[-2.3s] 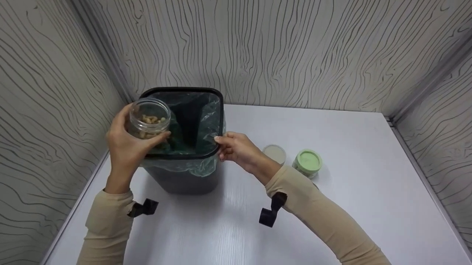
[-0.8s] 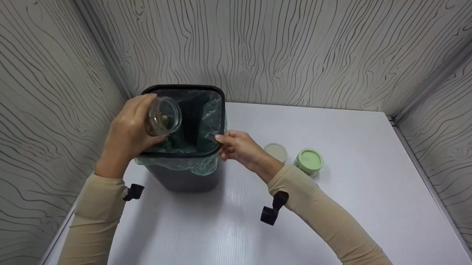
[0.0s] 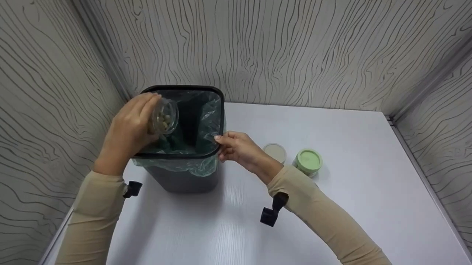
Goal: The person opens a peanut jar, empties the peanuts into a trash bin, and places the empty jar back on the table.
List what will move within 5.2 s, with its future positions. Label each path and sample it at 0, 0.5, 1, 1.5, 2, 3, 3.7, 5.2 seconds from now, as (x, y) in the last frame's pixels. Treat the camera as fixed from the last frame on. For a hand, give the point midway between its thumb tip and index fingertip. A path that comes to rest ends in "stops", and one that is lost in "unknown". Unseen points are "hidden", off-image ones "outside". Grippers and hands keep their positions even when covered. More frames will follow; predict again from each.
left hand: (163, 120) (159, 118) (161, 113) (163, 113) (165, 110) (166, 114) (167, 113) (176, 117)

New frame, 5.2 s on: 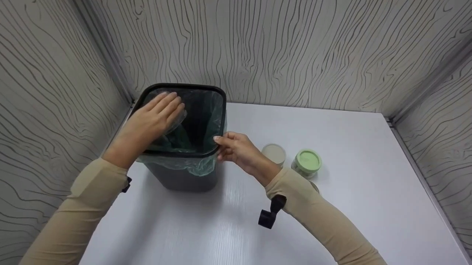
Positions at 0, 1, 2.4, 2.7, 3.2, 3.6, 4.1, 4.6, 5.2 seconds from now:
clear open plastic jar: (170, 116) (168, 117) (166, 119) (165, 119) (166, 120) (167, 121) (166, 122) (165, 122) (173, 126)
left hand: (176, 117) (173, 117) (167, 114) (164, 115) (166, 123) (169, 126) (169, 128) (169, 127) (179, 131)
right hand: (224, 149) (223, 148) (223, 148) (224, 148) (224, 148) (227, 150) (232, 152) (234, 156) (237, 165)

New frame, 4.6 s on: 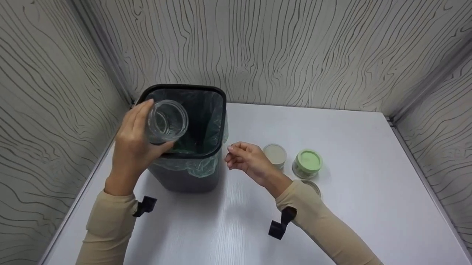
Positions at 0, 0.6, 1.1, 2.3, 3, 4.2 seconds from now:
clear open plastic jar: (165, 123) (173, 127) (182, 132) (201, 139) (212, 145) (240, 162)
left hand: (169, 128) (179, 132) (189, 138) (209, 144) (219, 150) (245, 169)
right hand: (235, 157) (238, 166) (241, 175) (254, 185) (258, 189) (265, 191)

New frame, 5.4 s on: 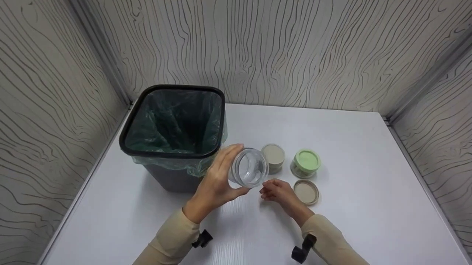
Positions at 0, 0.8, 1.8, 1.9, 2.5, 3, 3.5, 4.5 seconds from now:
clear open plastic jar: (248, 168) (248, 172) (247, 176) (247, 176) (244, 176) stops
left hand: (253, 174) (253, 177) (253, 182) (254, 181) (251, 181) (250, 182) stops
right hand: (268, 191) (270, 190) (273, 190) (273, 190) (276, 191) stops

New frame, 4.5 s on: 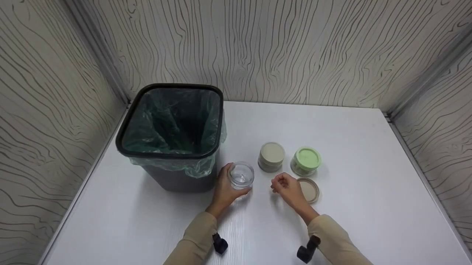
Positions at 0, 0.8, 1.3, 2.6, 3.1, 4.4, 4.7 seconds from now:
left hand: (247, 182) (246, 184) (246, 185) (246, 181) (250, 181) (271, 197) (271, 200)
right hand: (278, 188) (278, 189) (278, 190) (279, 190) (281, 186) (286, 171) (285, 167)

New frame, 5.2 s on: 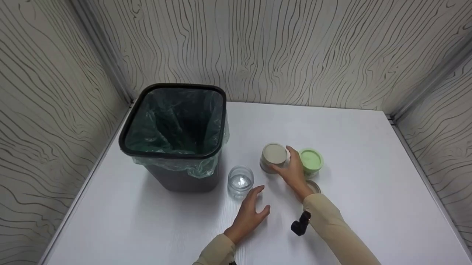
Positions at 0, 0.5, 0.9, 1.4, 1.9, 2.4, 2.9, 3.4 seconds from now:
left hand: (272, 202) (273, 202) (274, 202) (272, 201) (272, 202) (272, 201) (275, 199) (273, 191)

